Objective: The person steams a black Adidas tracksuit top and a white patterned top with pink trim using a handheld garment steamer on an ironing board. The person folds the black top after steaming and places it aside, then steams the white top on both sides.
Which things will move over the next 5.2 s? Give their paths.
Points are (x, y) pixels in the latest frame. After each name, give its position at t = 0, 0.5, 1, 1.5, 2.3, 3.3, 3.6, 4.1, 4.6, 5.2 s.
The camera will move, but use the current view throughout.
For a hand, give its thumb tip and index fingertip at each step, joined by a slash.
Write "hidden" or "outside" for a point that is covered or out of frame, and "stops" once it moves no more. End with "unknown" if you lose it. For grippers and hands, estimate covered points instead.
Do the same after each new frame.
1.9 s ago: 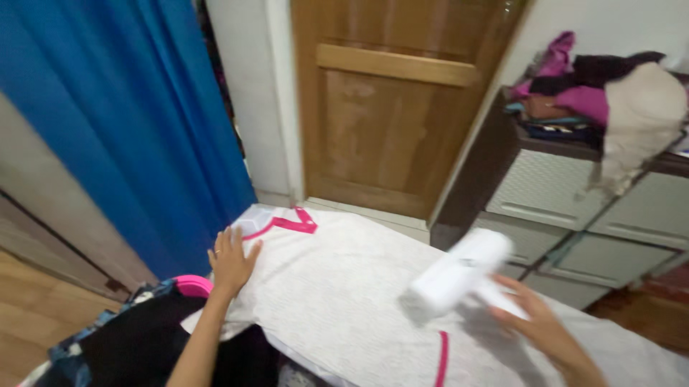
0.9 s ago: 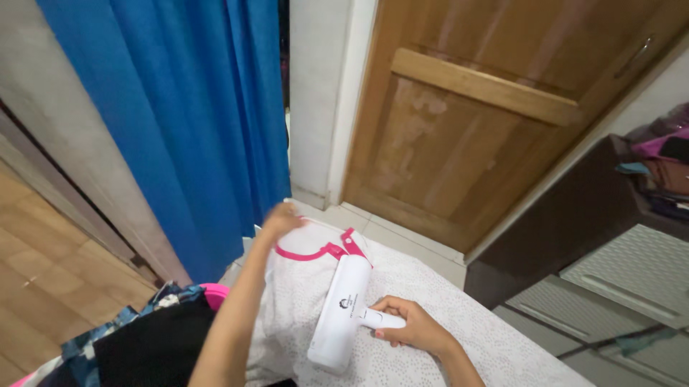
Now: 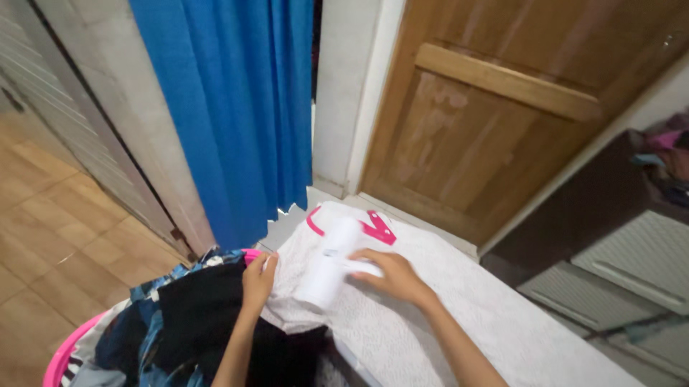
white T-shaped handheld steamer / roller: (332, 263) (498, 379) (414, 299) (404, 308) (404, 308) (404, 308) (404, 308) (404, 308) (422, 319) (473, 346)
white patterned top with pink trim: (415, 328) (462, 354) (479, 368) (459, 336) (461, 330) (463, 329) (466, 328) (466, 329) (482, 359) (482, 359)
left hand: (275, 256)/(273, 262) (276, 248)/(270, 254) (348, 229)/(343, 220) (363, 215)/(362, 213) (363, 216)/(360, 220) (363, 223)/(353, 215) (366, 225)/(355, 215) (361, 219)/(348, 210) (359, 228)/(347, 226) (357, 222)/(348, 216)
right hand: (352, 278)/(351, 260) outside/(516, 383) (442, 306)/(445, 297) (374, 220)/(374, 215) (368, 216)/(371, 215) (367, 219)/(368, 218) (369, 222)/(370, 221) (376, 207)/(379, 207) (445, 359)/(460, 334) (506, 380)/(502, 355)

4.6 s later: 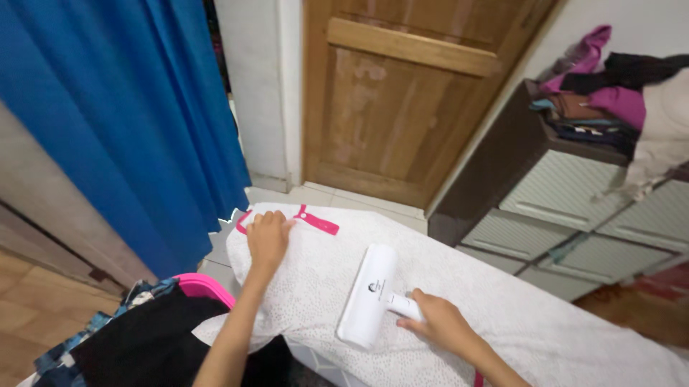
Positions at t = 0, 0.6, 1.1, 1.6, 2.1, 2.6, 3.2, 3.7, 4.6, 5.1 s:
white T-shaped handheld steamer / roller: (371, 297) (421, 308) (353, 267) (513, 327) (364, 258) (491, 315) (458, 343) (473, 372) outside (585, 372)
left hand: (295, 224)/(283, 224) (293, 218)/(283, 214) (324, 199)/(302, 201) (310, 193)/(299, 185) (339, 251)/(344, 230) (338, 249)/(341, 228) (316, 267)/(319, 246) (443, 334)/(450, 308) outside (479, 341)/(483, 314)
right hand: (397, 329)/(407, 301) (453, 331)/(446, 309) (388, 278)/(384, 263) (542, 334)/(535, 326) (401, 257)/(411, 268) (527, 321)/(529, 327) (493, 349)/(505, 363) outside outside (634, 384)/outside

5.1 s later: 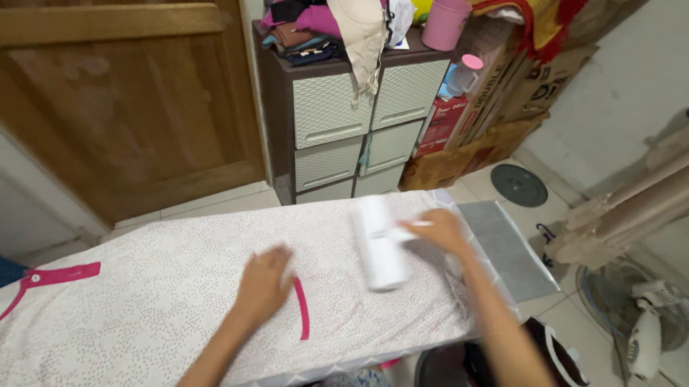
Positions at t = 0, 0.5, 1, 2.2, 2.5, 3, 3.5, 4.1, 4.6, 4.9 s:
white T-shaped handheld steamer / roller: (381, 241) (446, 220) (314, 237) (519, 271) (353, 298) (495, 293) (401, 305) (192, 315) (307, 284) (194, 267)
left hand: (293, 278)/(289, 254) (282, 247)/(272, 219) (291, 249)/(278, 220) (326, 289)/(316, 261) (322, 289)/(318, 262) (319, 286)/(315, 261) (287, 299)/(278, 272) (98, 347)/(78, 325) (49, 368)/(25, 349) (131, 294)/(126, 271)
right hand: (402, 229)/(421, 236) (459, 209)/(475, 215) (339, 220)/(353, 225) (539, 269)/(560, 286) (395, 275)/(401, 280) (526, 287)/(537, 294) (437, 294)/(441, 295) (231, 289)/(266, 291) (329, 269)/(345, 268) (223, 244)/(250, 243)

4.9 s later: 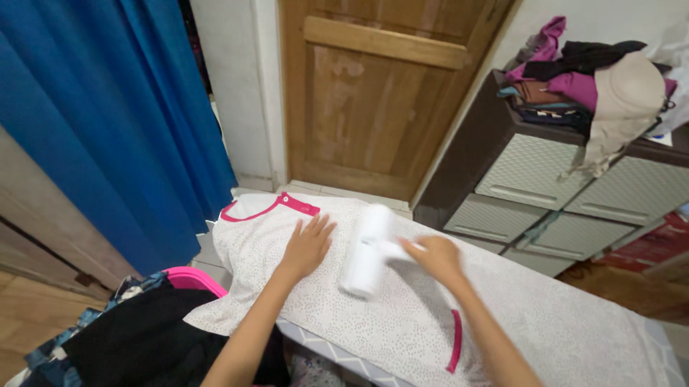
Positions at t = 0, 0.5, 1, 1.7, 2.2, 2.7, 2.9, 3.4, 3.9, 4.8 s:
white T-shaped handheld steamer / roller: (370, 250) (503, 300) (370, 236) (500, 292) outside (527, 357) outside outside outside outside
left hand: (322, 243)/(326, 224) (312, 222)/(315, 206) (358, 220)/(358, 202) (434, 268)/(433, 245) (462, 293)/(461, 263) (474, 335)/(479, 305) (465, 331)/(469, 303) outside/(531, 363) (496, 358)/(503, 324) (503, 323)/(506, 295)
right hand: (404, 247)/(419, 258) (527, 296)/(536, 304) (400, 234)/(414, 238) (544, 296)/(555, 311) outside (569, 370)/(576, 383) outside outside outside outside

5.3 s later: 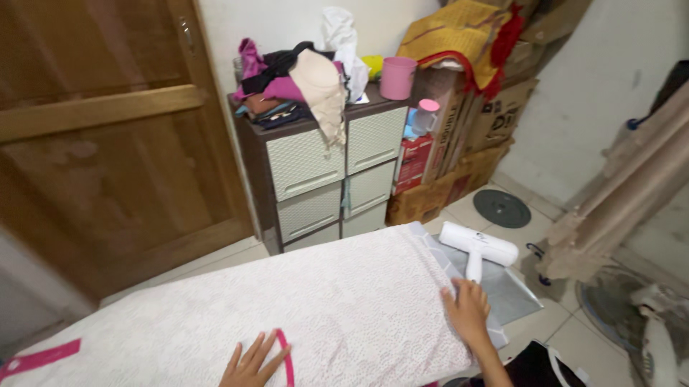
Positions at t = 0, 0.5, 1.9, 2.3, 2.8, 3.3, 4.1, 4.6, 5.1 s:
white patterned top with pink trim: (231, 322) (211, 347) outside (240, 356) (226, 358) (221, 357) (257, 356) (257, 356) (282, 350)
left hand: (286, 377)/(285, 348) outside/(129, 380) outside (150, 337)/(141, 324) (89, 338)/(62, 337) (317, 330)/(315, 299) (309, 297)/(302, 272) (342, 305)/(335, 280) (429, 296)/(412, 270)
right hand: (445, 293)/(459, 280) (408, 290)/(440, 283) (424, 282)/(439, 278) (382, 225)/(395, 228) (393, 224)/(401, 227) (394, 224)/(400, 225) (420, 279)/(426, 255) (480, 321)/(490, 306) (487, 327)/(503, 332)

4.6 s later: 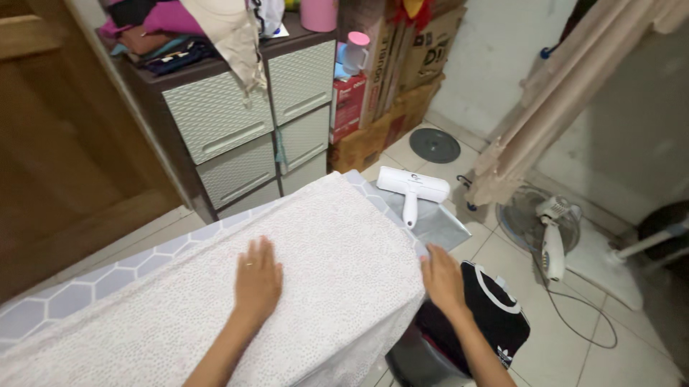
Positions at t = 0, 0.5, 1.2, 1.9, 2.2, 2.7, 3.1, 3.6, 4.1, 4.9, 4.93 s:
white T-shaped handheld steamer / roller: (413, 186) (413, 186) (409, 177) outside outside outside outside outside outside outside outside
white patterned top with pink trim: (199, 328) (220, 323) (208, 343) outside outside outside outside outside stops
left hand: (281, 266)/(270, 241) (370, 242)/(351, 219) (201, 324)/(174, 302) outside outside outside outside outside outside outside outside
right hand: (418, 259)/(426, 243) (425, 262)/(439, 264) (392, 181)/(402, 181) outside outside outside (12, 308)/outside outside outside outside (62, 381)/(57, 372)

